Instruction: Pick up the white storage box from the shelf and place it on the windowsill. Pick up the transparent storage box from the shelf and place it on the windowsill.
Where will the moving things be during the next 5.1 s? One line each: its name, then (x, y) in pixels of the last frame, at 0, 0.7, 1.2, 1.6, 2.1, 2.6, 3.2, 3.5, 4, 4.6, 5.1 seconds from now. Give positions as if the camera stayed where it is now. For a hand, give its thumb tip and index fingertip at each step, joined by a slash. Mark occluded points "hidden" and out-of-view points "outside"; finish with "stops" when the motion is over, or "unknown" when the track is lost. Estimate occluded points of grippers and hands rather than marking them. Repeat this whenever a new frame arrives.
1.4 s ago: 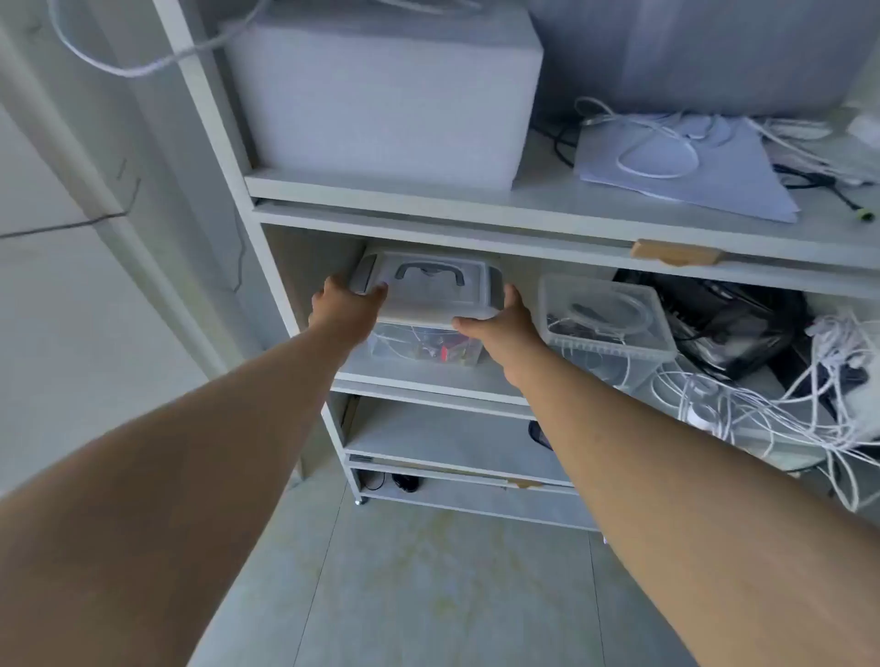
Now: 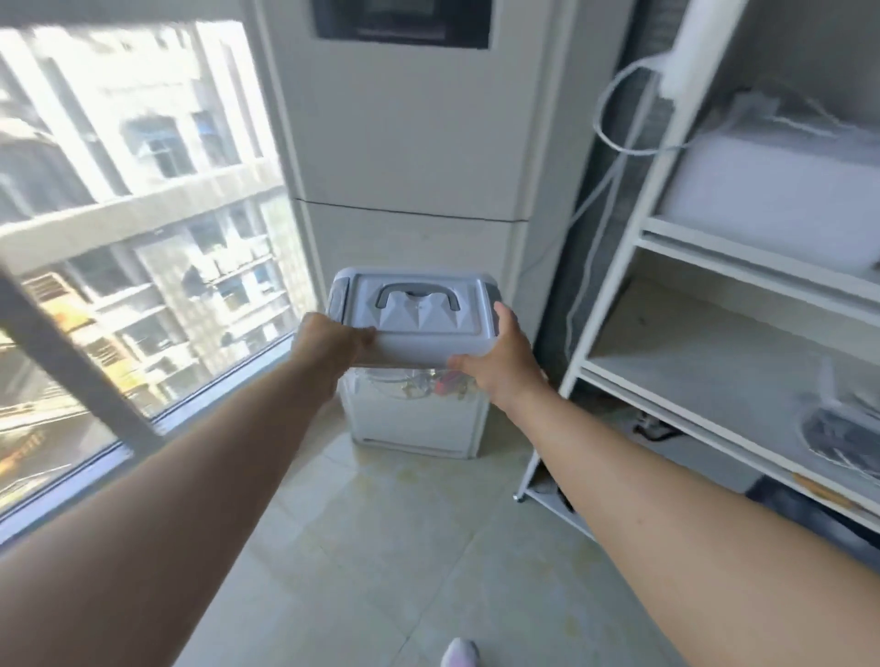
white storage box with gray handle: (414, 325) (192, 340) (204, 396) (205, 416) (198, 408) stops
transparent storage box: (844, 419) (844, 419) (844, 419) (844, 419) (844, 419) (844, 419) (844, 419) (844, 419) (844, 419) (830, 417) (576, 371)
left hand: (374, 323)/(349, 333) (171, 359)/(141, 375) (189, 415)/(164, 425) (193, 435)/(169, 446) (184, 407)/(173, 413) (254, 305)/(256, 306) (547, 294)/(549, 293) (805, 377)/(789, 370) outside/(843, 390) (799, 403)/(787, 392) (541, 379)/(542, 360)
right hand: (443, 361)/(493, 304) (229, 350)/(242, 309) (231, 404)/(240, 374) (232, 421)/(239, 394) (219, 390)/(235, 372) (322, 303)/(344, 301) (644, 355)/(669, 359) outside outside outside (623, 388)/(629, 382)

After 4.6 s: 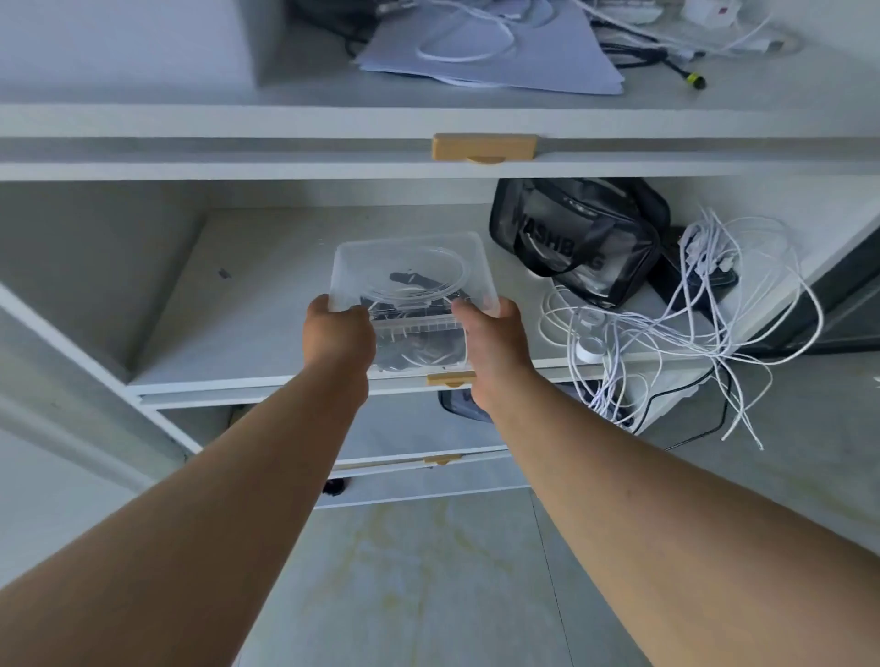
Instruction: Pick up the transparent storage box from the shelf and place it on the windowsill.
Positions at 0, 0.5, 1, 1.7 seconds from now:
transparent storage box: (413, 300) outside hidden outside
left hand: (351, 315)/(347, 301) outside unknown
right hand: (458, 303)/(466, 300) outside outside outside

